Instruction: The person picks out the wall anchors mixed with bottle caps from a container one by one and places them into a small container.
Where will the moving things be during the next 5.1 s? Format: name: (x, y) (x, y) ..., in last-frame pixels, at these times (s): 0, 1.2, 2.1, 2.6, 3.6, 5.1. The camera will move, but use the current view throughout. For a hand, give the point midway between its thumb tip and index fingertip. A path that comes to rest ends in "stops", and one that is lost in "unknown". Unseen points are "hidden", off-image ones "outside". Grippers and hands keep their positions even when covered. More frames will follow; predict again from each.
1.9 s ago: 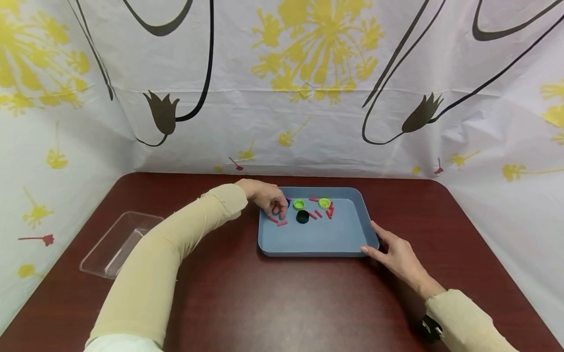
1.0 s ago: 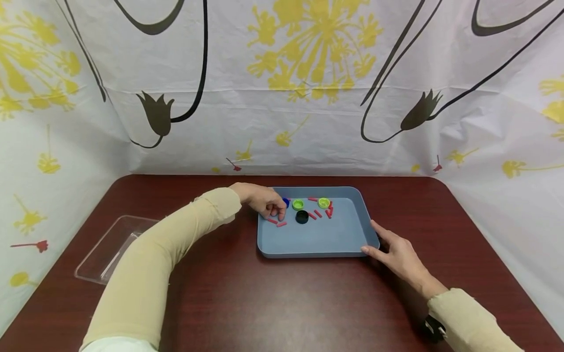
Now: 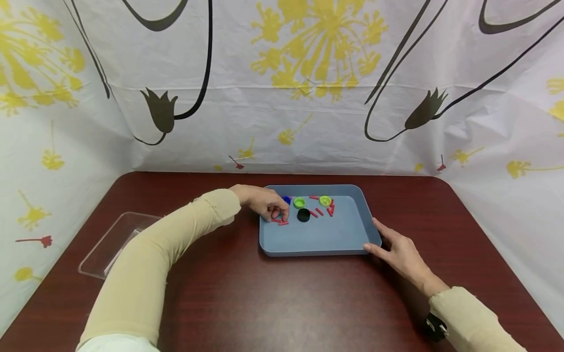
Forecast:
red wall anchor: (277, 220) (278, 221) (279, 220) (280, 219) (285, 208) (138, 235)
left hand: (282, 220) (284, 222) (283, 221) (284, 220) (291, 210) (142, 236)

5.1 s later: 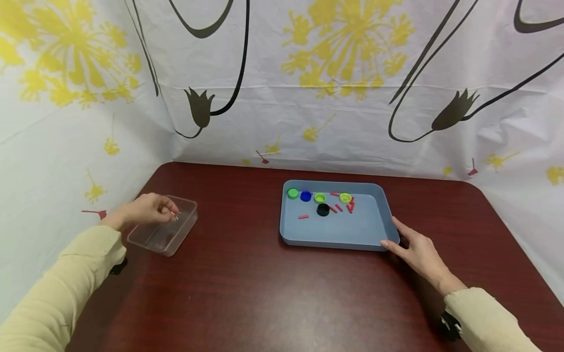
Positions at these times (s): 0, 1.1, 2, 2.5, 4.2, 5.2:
red wall anchor: (303, 217) (303, 217) (303, 217) (303, 217) (307, 217) (308, 203)
left hand: (178, 217) (275, 202) (309, 217) (309, 219) (311, 219) (312, 205)

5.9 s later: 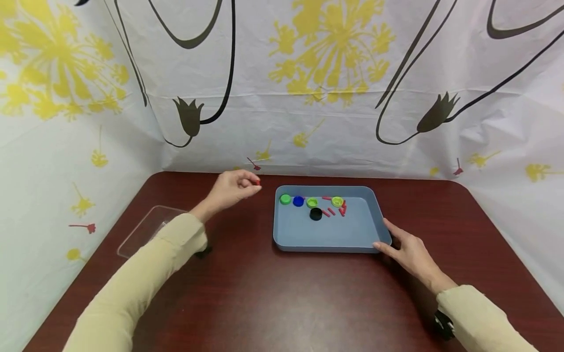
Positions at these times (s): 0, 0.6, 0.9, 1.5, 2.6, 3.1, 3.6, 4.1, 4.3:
red wall anchor: (258, 183) (166, 211) (162, 225) hidden (170, 239) stops
left hand: (263, 186) (173, 212) (167, 228) (227, 202) (334, 206) (332, 212) (332, 215) stops

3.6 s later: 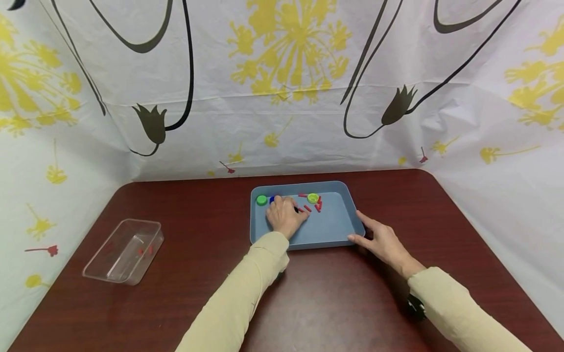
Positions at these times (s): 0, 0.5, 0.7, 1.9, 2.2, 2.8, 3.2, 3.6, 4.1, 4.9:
red wall anchor: (301, 210) (301, 210) (298, 211) (198, 197) (143, 217) (128, 242) (127, 253) (126, 263) stops
left hand: (307, 212) (306, 213) (304, 214) (205, 198) (152, 217) (135, 245) (144, 233) (224, 203) (296, 200) (313, 204)

